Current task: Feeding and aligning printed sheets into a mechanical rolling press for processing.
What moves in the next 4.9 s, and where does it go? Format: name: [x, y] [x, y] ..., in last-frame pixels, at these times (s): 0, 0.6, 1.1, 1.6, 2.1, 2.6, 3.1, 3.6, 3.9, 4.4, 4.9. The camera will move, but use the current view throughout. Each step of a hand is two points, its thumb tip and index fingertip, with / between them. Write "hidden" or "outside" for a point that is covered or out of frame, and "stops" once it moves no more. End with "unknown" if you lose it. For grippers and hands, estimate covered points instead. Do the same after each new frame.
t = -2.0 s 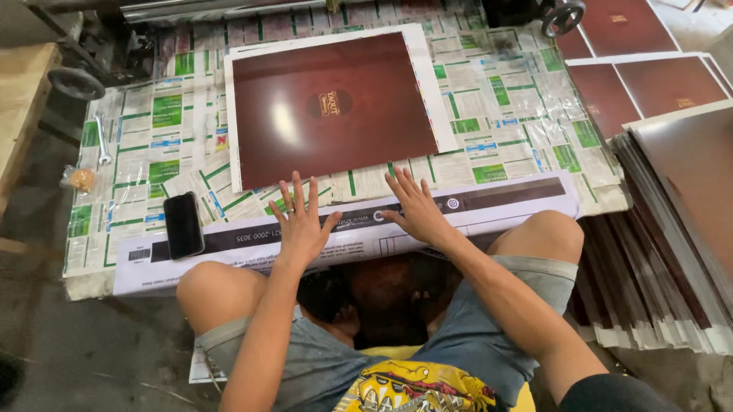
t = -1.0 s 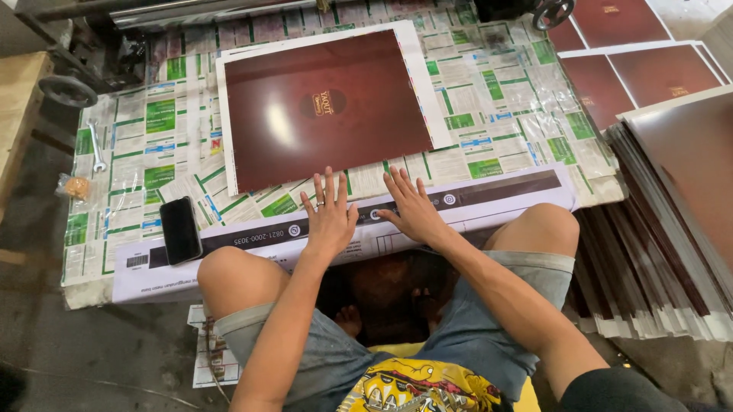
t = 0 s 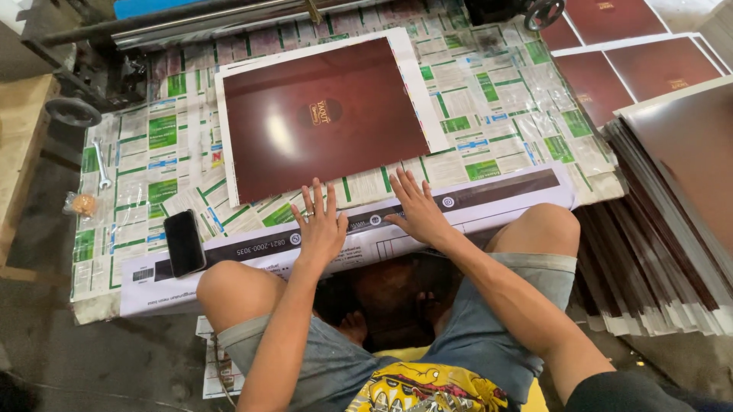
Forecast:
glossy maroon printed sheet: [323, 114] [323, 114] [323, 114] [323, 114] [323, 114] [323, 114] [319, 117] [320, 118] [320, 118] [318, 111] [315, 86]
left hand: [344, 215]/[328, 185] [348, 216]/[328, 187] [358, 219]/[329, 186] [356, 230]/[341, 206] [348, 215]/[335, 193] [328, 194]/[316, 168] [321, 187]/[314, 170] [320, 184]/[314, 170] [319, 183]/[313, 171] [318, 177]/[312, 163] [307, 143]/[305, 131]
right hand: [385, 218]/[393, 175] [379, 222]/[387, 180] [379, 225]/[381, 184] [375, 227]/[376, 192] [376, 230]/[376, 197] stops

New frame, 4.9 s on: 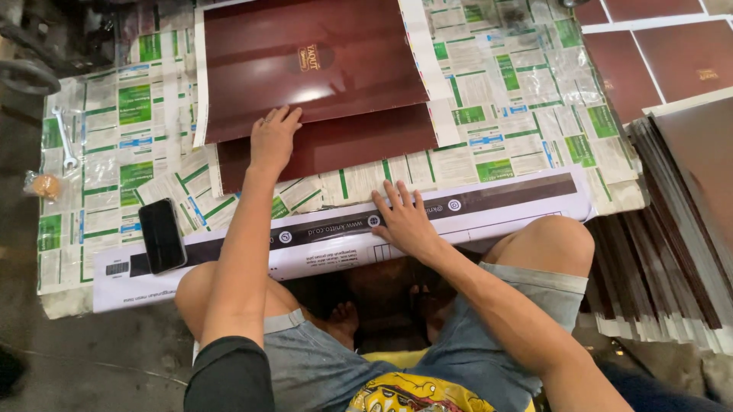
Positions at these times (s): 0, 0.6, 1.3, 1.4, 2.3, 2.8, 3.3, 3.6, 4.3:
glossy maroon printed sheet: [312, 59] [310, 31] outside outside outside hidden hidden hidden hidden
glossy maroon printed sheet: [330, 140] [330, 140] [330, 140] [330, 140] [309, 101] [309, 102] [311, 96] [316, 79] [305, 39]
left hand: [300, 124]/[299, 110] [301, 104]/[299, 88] [314, 89]/[308, 74] [322, 103]/[317, 88] [306, 174]/[303, 153] [290, 162]/[296, 158] [281, 145]/[289, 137] [285, 148]/[297, 135] [279, 117]/[296, 105]

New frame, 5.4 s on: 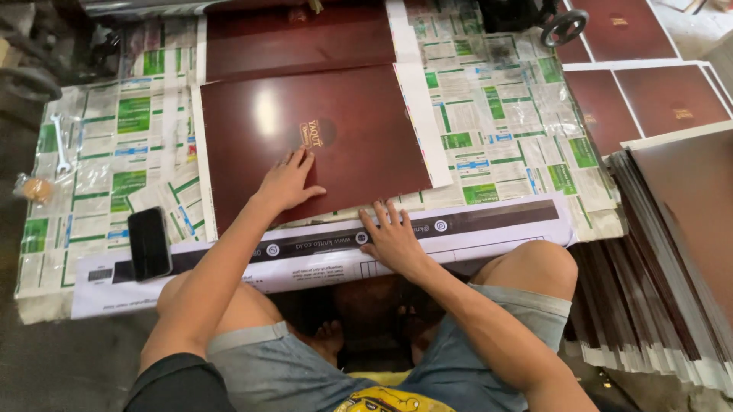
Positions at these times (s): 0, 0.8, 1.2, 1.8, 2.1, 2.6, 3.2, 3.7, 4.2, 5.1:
glossy maroon printed sheet: [314, 135] [285, 135] [299, 117] [291, 74] [294, 61] [302, 44] [298, 18] [298, 18] hidden hidden
glossy maroon printed sheet: hidden hidden hidden [316, 156] [316, 156] [316, 156] [316, 156] [311, 115] [307, 116] [305, 93]
left hand: [323, 184]/[310, 148] [300, 198]/[308, 179] [301, 186]/[313, 164] [288, 144]/[303, 124] [287, 134]/[304, 112] [296, 113]/[310, 93] [314, 210]/[312, 166] [294, 189]/[292, 170] [291, 186]/[297, 168] [324, 229]/[309, 197]
right hand: [362, 250]/[363, 210] [359, 250]/[359, 215] [359, 248]/[360, 215] [359, 251]/[360, 214] [358, 251]/[358, 214] [362, 253]/[361, 213] [358, 252]/[359, 213] [358, 254]/[358, 217] [345, 187]/[338, 159] [324, 181]/[327, 148]

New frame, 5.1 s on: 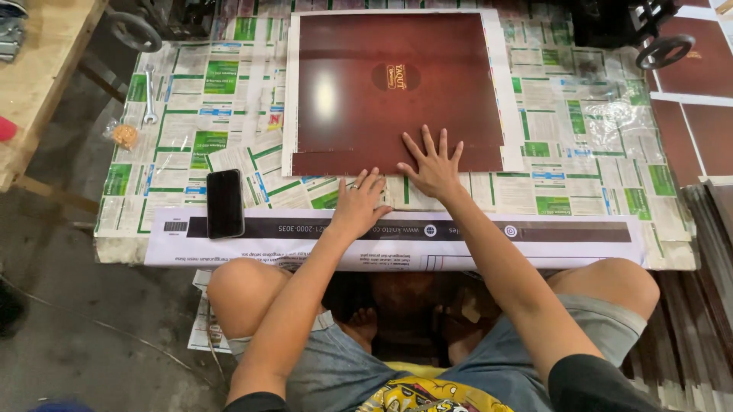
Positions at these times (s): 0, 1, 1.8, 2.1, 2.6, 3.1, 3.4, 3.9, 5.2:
glossy maroon printed sheet: [397, 78] [399, 37] outside hidden hidden hidden hidden hidden hidden
left hand: [391, 210]/[381, 178] [386, 210]/[384, 179] [375, 185]/[358, 199] [385, 185]/[370, 153] [385, 118]/[263, 50] [372, 173]/[351, 141] [360, 177]/[348, 147] [358, 176]/[343, 149] [369, 171]/[341, 132]
right hand: [398, 165]/[405, 134] [391, 115]/[405, 85] [401, 133]/[414, 109] [405, 130]/[416, 112] [402, 133]/[412, 114] [402, 133]/[410, 115] [403, 135]/[413, 116] [403, 134]/[413, 117] [429, 141]/[463, 96]

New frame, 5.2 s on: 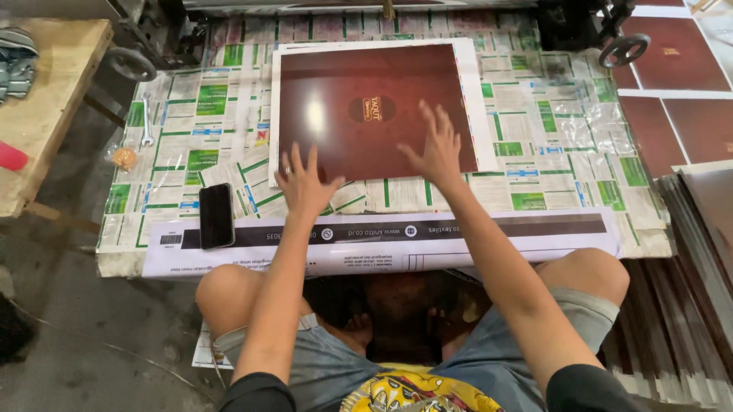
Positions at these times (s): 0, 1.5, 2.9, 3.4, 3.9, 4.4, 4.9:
left hand: [343, 180]/[314, 145] [160, 60]/[164, 12] [268, 110]/[246, 81] [336, 197]/[321, 176] [331, 194]/[320, 174] [323, 181]/[320, 172] [342, 199]/[334, 180]
right hand: [397, 148]/[423, 103] [499, 70]/[632, 31] [432, 111]/[470, 66] [406, 186]/[421, 159] [406, 183]/[419, 155] [411, 167]/[408, 157] [390, 183]/[390, 158]

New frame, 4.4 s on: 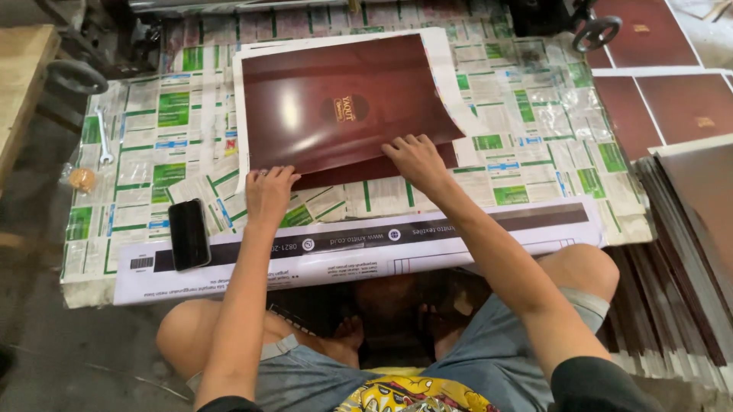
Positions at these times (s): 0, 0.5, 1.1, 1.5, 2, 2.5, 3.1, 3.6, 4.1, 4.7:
glossy maroon printed sheet: [347, 108] [338, 95] [334, 55] [330, 29] [324, 23] [324, 23] hidden hidden hidden hidden
glossy maroon printed sheet: [357, 173] [357, 173] [357, 173] [357, 173] [357, 173] [340, 103] [341, 117] [341, 117] [331, 64] [332, 28]
left hand: [298, 181]/[294, 172] [319, 200]/[310, 180] [318, 200]/[310, 181] [318, 200]/[307, 177] [314, 194]/[288, 172] [318, 198]/[306, 182] [370, 246]/[359, 199] [304, 205]/[288, 181] [308, 207]/[298, 187] [303, 206]/[294, 185]
right hand: [391, 160]/[387, 149] [370, 178]/[368, 151] [354, 151]/[363, 116] [351, 134]/[361, 98] [367, 192]/[359, 162] [375, 169]/[373, 154] [429, 161]/[371, 161] [367, 171]/[364, 132] [355, 157]/[357, 124] [350, 123]/[355, 91]

